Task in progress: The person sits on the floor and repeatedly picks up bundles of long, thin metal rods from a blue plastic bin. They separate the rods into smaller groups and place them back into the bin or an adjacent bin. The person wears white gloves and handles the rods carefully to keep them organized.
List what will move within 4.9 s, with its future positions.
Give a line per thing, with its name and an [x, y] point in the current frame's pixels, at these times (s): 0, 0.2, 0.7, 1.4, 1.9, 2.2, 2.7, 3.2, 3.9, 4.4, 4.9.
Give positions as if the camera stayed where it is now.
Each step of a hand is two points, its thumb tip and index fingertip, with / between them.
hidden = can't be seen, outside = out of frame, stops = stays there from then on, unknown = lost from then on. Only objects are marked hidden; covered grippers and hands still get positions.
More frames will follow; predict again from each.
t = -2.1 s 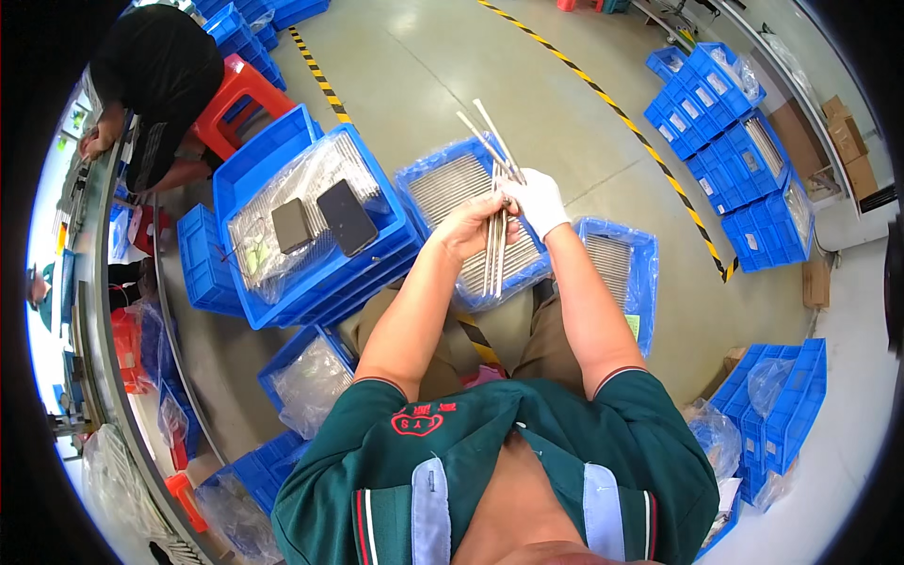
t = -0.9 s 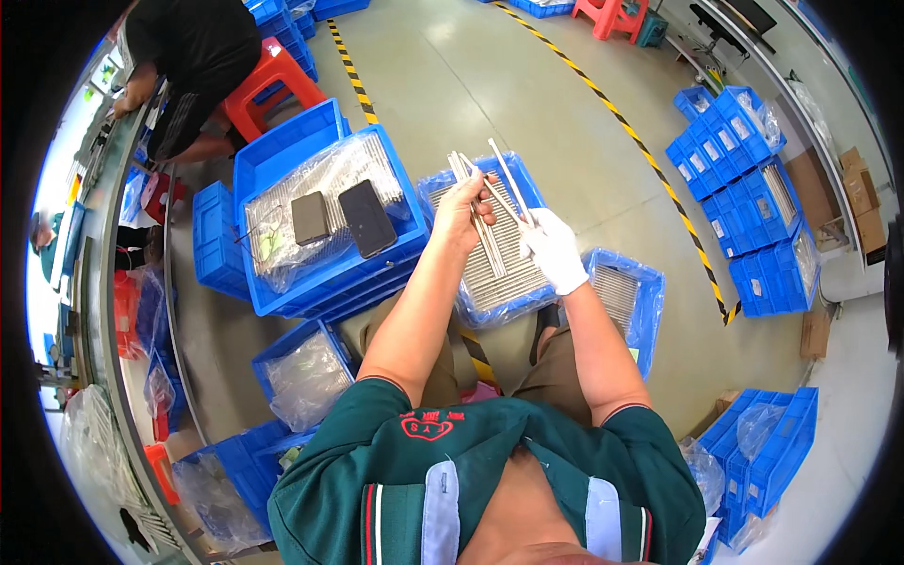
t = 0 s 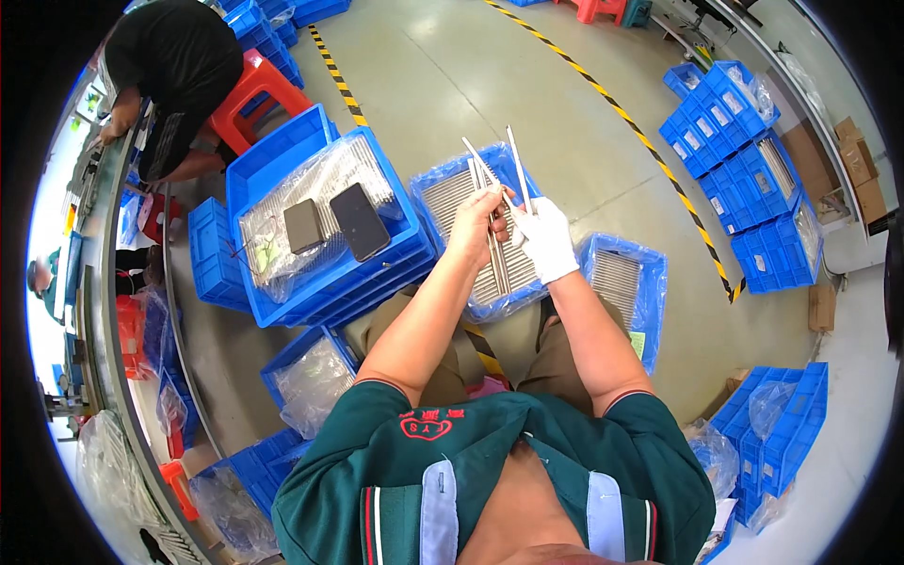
bundle of thin metal rods: [492, 223] [502, 230] [509, 246] [508, 247] [504, 239] [468, 212] [470, 208] [496, 229] [510, 250] [507, 239] [492, 231]
left hand: [499, 190]/[509, 197] [507, 198]/[519, 211] [534, 222]/[535, 239] [513, 209]/[525, 225] [503, 197]/[517, 212] [458, 166]/[474, 175] [448, 162]/[469, 171] [506, 192]/[513, 201] [537, 231]/[538, 246] [508, 201]/[520, 214] [493, 193]/[504, 203]
right hand: [516, 208]/[518, 212] [515, 204]/[519, 209] [535, 170]/[535, 185] [555, 177]/[554, 190] [518, 188]/[516, 199] [533, 204]/[520, 200] [520, 221]/[509, 209] [516, 208]/[521, 211] [535, 173]/[541, 188] [535, 190]/[532, 208] [526, 193]/[520, 207]

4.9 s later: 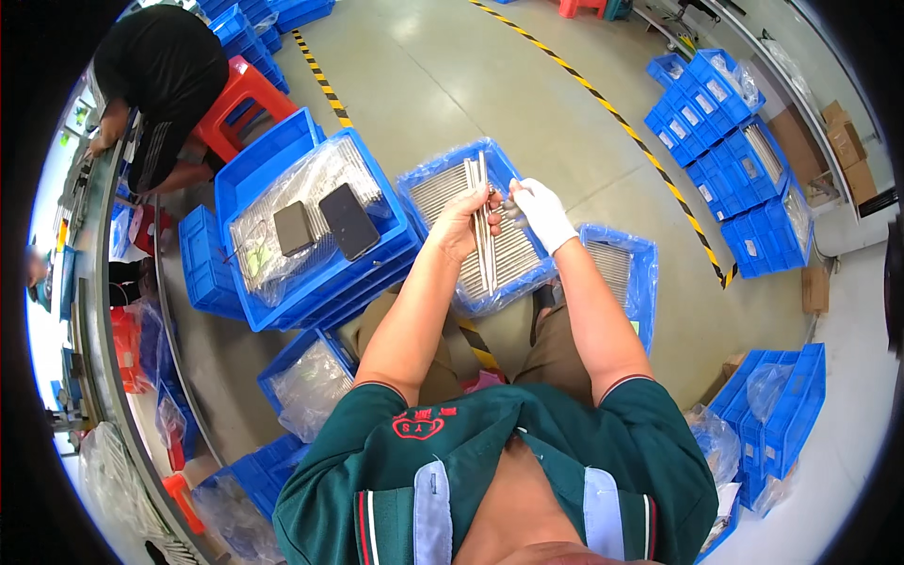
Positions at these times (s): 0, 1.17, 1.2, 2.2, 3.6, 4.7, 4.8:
bundle of thin metal rods: [480, 223] [519, 246] [514, 247] [480, 246] hidden hidden hidden
small metal ring gauge: hidden [455, 187] [453, 188] [459, 204] [475, 210] [506, 226] [504, 227]
left hand: [480, 186]/[492, 195] [443, 183]/[460, 190] [441, 185]/[459, 193] [450, 199]/[465, 209] [465, 203]/[479, 213] [503, 218]/[507, 232] [500, 218]/[504, 232]
right hand: [513, 185]/[508, 200] [540, 253]/[544, 242] [537, 254]/[541, 243] [487, 245]/[488, 239] [595, 232]/[589, 231] [608, 333]/[604, 328] [606, 335]/[603, 335]

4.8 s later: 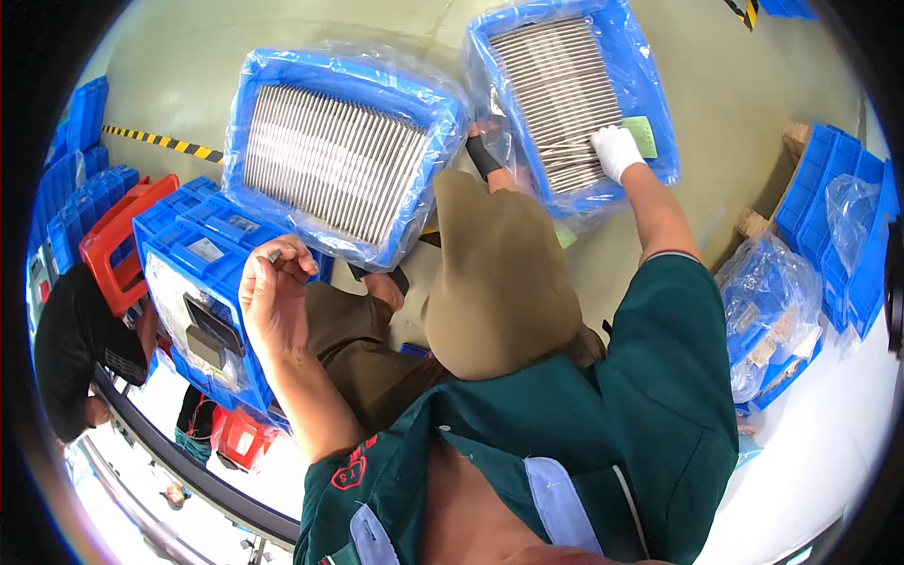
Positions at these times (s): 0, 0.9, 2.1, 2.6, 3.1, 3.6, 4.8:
bundle of thin metal rods: [582, 153] [599, 158] [175, 249] [178, 226] [178, 222] [181, 211] [147, 171]
small metal ring gauge: [274, 256] [251, 290] hidden hidden hidden hidden hidden
left hand: [254, 264]/[285, 252] [232, 299]/[261, 282] [160, 293]/[171, 269] [183, 270]/[203, 259] [195, 269]/[219, 259] [187, 260]/[211, 237] [208, 273]/[246, 271]
right hand: [605, 145]/[602, 145] [600, 176]/[611, 177] [222, 259]/[226, 236] [223, 235]/[238, 208] [226, 231]/[241, 206] [228, 227]/[234, 203] [188, 196]/[205, 194]

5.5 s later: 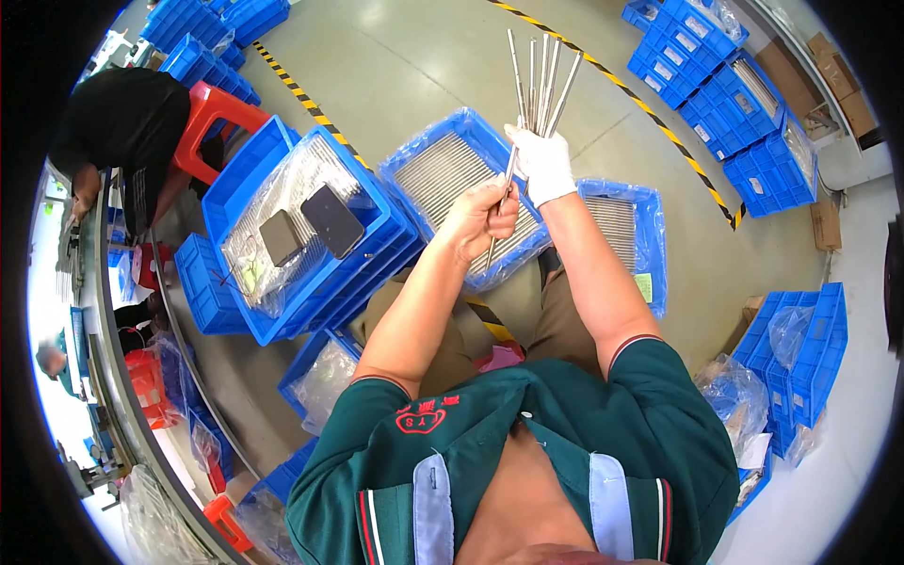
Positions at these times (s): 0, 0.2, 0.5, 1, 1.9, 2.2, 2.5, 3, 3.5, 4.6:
bundle of thin metal rods: [538, 102] [576, 87] [582, 91] [493, 110] [471, 152] [478, 140] [478, 140] [477, 135] [487, 125] [610, 100]
left hand: [502, 180]/[514, 194] [509, 202]/[515, 223] [469, 171]/[480, 185] [483, 171]/[490, 184] [402, 137]/[427, 137] [443, 141]/[460, 143] [444, 145]/[460, 147] [458, 152]/[472, 162] [456, 151]/[473, 162] [491, 187]/[499, 207]
right hand: [507, 126]/[515, 128] [542, 105]/[546, 110] [547, 111]/[551, 118] [489, 139]/[496, 143] [481, 181]/[481, 177] [490, 168]/[492, 168] [486, 173]/[488, 169] [481, 170]/[479, 164] [485, 157]/[486, 159] [584, 103]/[581, 110]

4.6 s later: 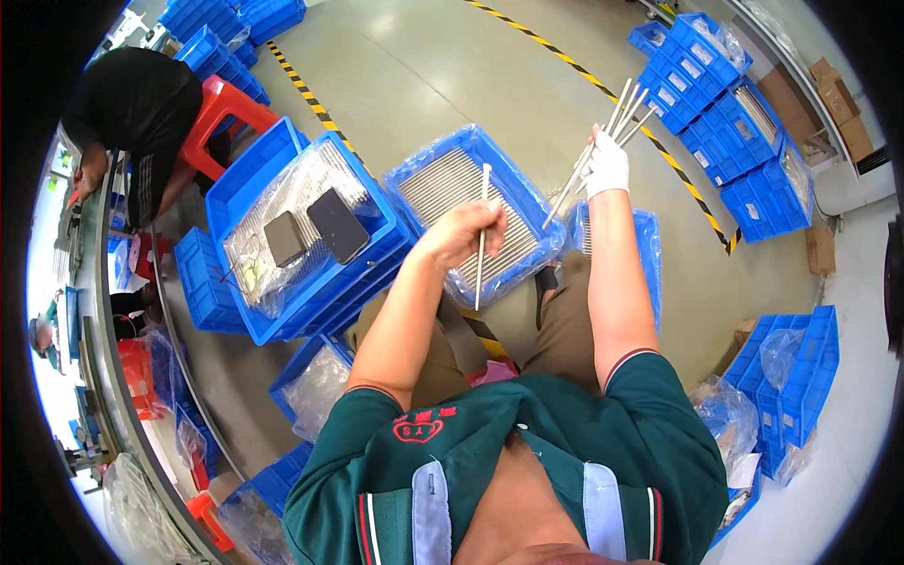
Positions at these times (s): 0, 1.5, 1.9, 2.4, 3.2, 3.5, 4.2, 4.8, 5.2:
bundle of thin metal rods: [614, 126] [492, 169] [488, 171] [494, 166] [535, 195] [555, 153] [499, 199] [444, 197] [446, 197]
left hand: [496, 204]/[502, 224] [416, 156]/[432, 160] [428, 155]/[449, 158] [483, 177]/[493, 193] [532, 228]/[531, 243] [494, 192]/[506, 204] [502, 203]/[514, 216] [425, 160]/[441, 164] [422, 155]/[441, 156]
right hand: [589, 127]/[585, 133] [495, 194]/[497, 197] [490, 198]/[493, 199] [494, 183]/[501, 183] [541, 129]/[540, 136] [545, 145]/[546, 156] [498, 170]/[502, 175] [502, 184]/[501, 190] [498, 197]/[497, 198]

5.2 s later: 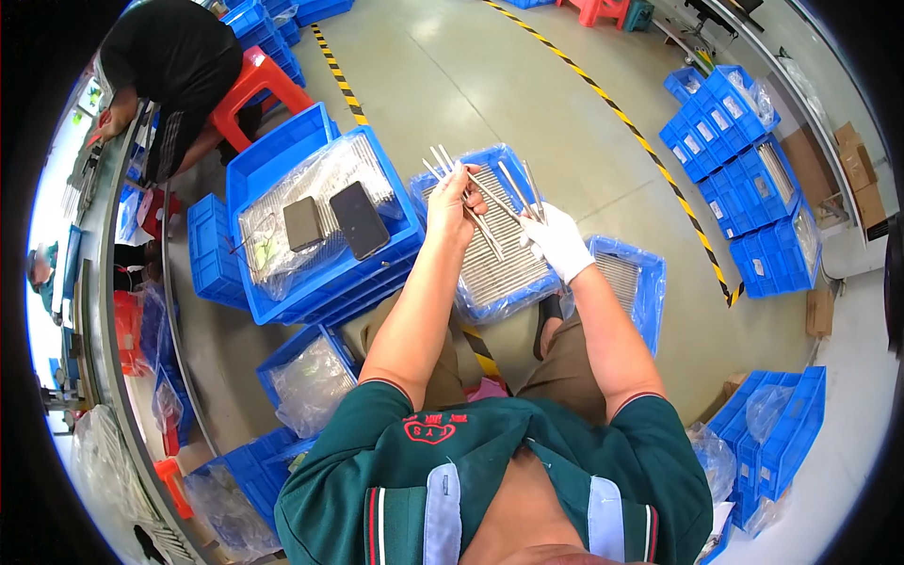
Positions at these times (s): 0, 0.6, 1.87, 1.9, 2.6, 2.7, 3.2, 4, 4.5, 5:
bundle of thin metal rods: [473, 210] [505, 221] [504, 236] [498, 235] [482, 219] [491, 226] [497, 230] [520, 248] [504, 243] [500, 240]
left hand: [457, 165]/[475, 170] [515, 202]/[522, 215] [513, 210]/[520, 222] [511, 206]/[518, 218] [486, 180]/[497, 190] [506, 194]/[513, 204] [510, 202]/[518, 214] [531, 214]/[532, 232] [507, 205]/[513, 229] [506, 202]/[515, 220]
right hand: [524, 219]/[522, 220] [522, 207]/[521, 200] [522, 197]/[525, 208] [525, 196]/[528, 206] [517, 216]/[510, 207] [514, 211]/[513, 196] [518, 205]/[513, 202] [541, 175]/[541, 191] [577, 169]/[573, 178] [518, 190]/[519, 201]

